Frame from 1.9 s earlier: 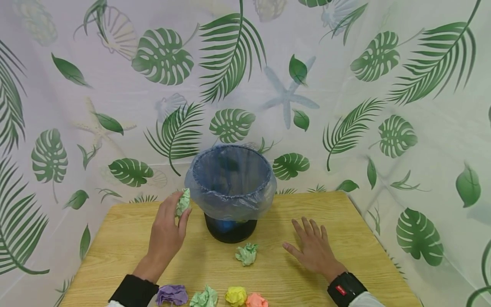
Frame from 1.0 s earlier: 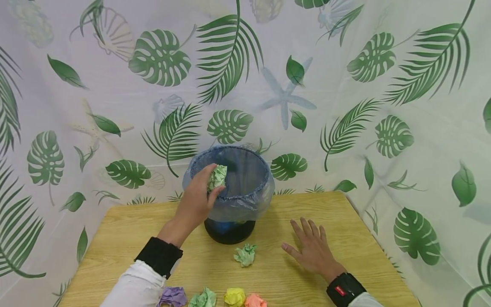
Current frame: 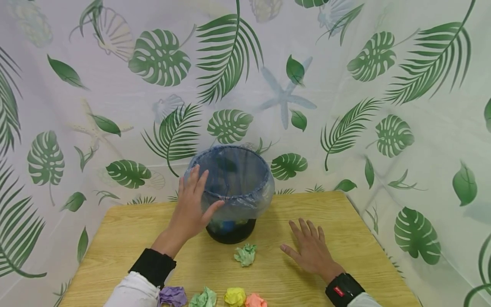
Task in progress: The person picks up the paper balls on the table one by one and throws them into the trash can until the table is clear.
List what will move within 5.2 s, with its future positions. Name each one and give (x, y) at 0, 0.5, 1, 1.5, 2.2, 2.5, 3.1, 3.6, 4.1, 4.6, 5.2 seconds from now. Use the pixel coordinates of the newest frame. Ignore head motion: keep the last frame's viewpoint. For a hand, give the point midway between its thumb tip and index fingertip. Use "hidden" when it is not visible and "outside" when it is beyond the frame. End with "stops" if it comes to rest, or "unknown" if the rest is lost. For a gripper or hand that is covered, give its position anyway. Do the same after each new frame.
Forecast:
light green paper ball: (245, 255) (245, 255) (245, 255) (245, 255) (245, 255) (243, 255) (245, 259) (244, 244) (243, 222) (243, 182) (241, 180)
left hand: (225, 184) (205, 196) (196, 217) (195, 231) (198, 233) unknown

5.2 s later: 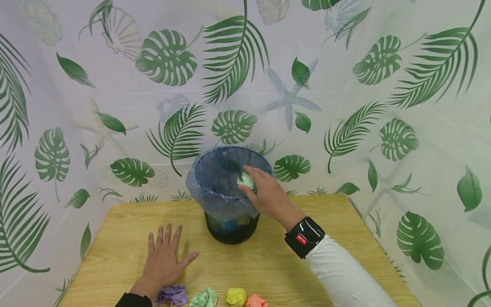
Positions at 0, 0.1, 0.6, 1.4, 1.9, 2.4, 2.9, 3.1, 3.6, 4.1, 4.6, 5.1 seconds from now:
purple paper ball: (173, 295) (173, 295) (173, 295) (173, 295) (173, 295) (173, 295) (173, 295) (173, 295) (177, 295) (180, 279) (186, 236) (202, 202)
right hand: (249, 175) (249, 176) (253, 179) (280, 204) (284, 224) (283, 229) (283, 230) stops

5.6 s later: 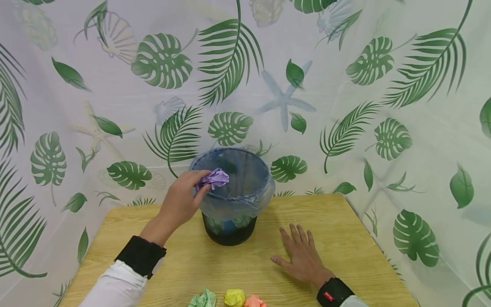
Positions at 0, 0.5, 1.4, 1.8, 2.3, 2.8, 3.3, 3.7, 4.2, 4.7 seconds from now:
orange-pink paper ball: (255, 302) (255, 302) (255, 302) (255, 302) (255, 302) (255, 302) (255, 302) (255, 302) (257, 300) (256, 259)
left hand: (221, 178) (228, 174) (217, 184) (202, 204) (194, 223) unknown

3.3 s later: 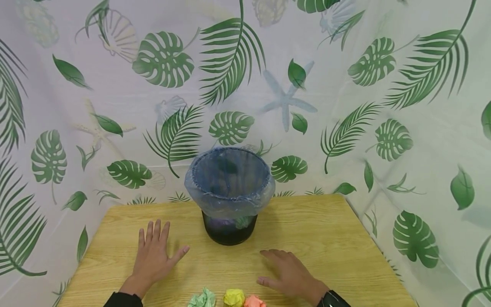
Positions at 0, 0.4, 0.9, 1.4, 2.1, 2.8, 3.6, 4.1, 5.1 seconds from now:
orange-pink paper ball: (255, 302) (255, 302) (256, 299) (256, 259) (255, 190) (244, 181) hidden hidden hidden
right hand: (266, 255) (258, 282) (262, 291) (262, 252) (265, 190) (255, 174) (272, 185) (281, 213) (282, 230)

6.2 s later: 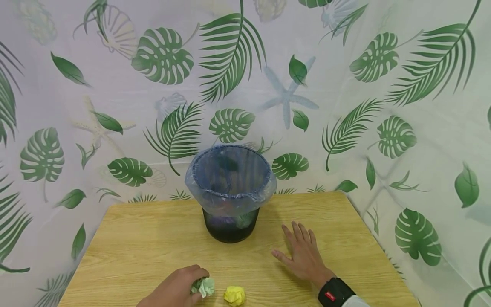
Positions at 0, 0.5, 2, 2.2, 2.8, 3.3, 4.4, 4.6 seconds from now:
light green paper ball: (203, 287) (203, 243) (223, 177) hidden hidden hidden hidden hidden
left hand: (219, 276) (219, 234) (234, 170) (235, 174) (218, 187) (198, 213) (193, 233) unknown

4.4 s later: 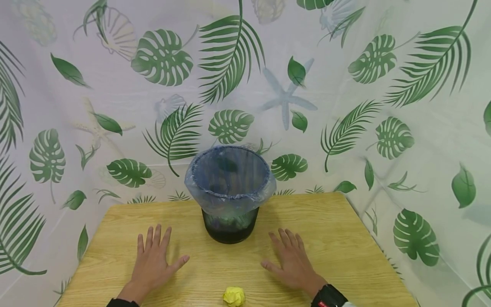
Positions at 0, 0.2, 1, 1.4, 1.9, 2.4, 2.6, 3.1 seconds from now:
yellow paper ball: (234, 296) (234, 296) (234, 296) (238, 303) (242, 293) (243, 250) (242, 229) (245, 182)
right hand: (272, 238) (264, 243) (234, 279) (236, 295) (242, 282) (243, 244) (242, 224) (246, 178)

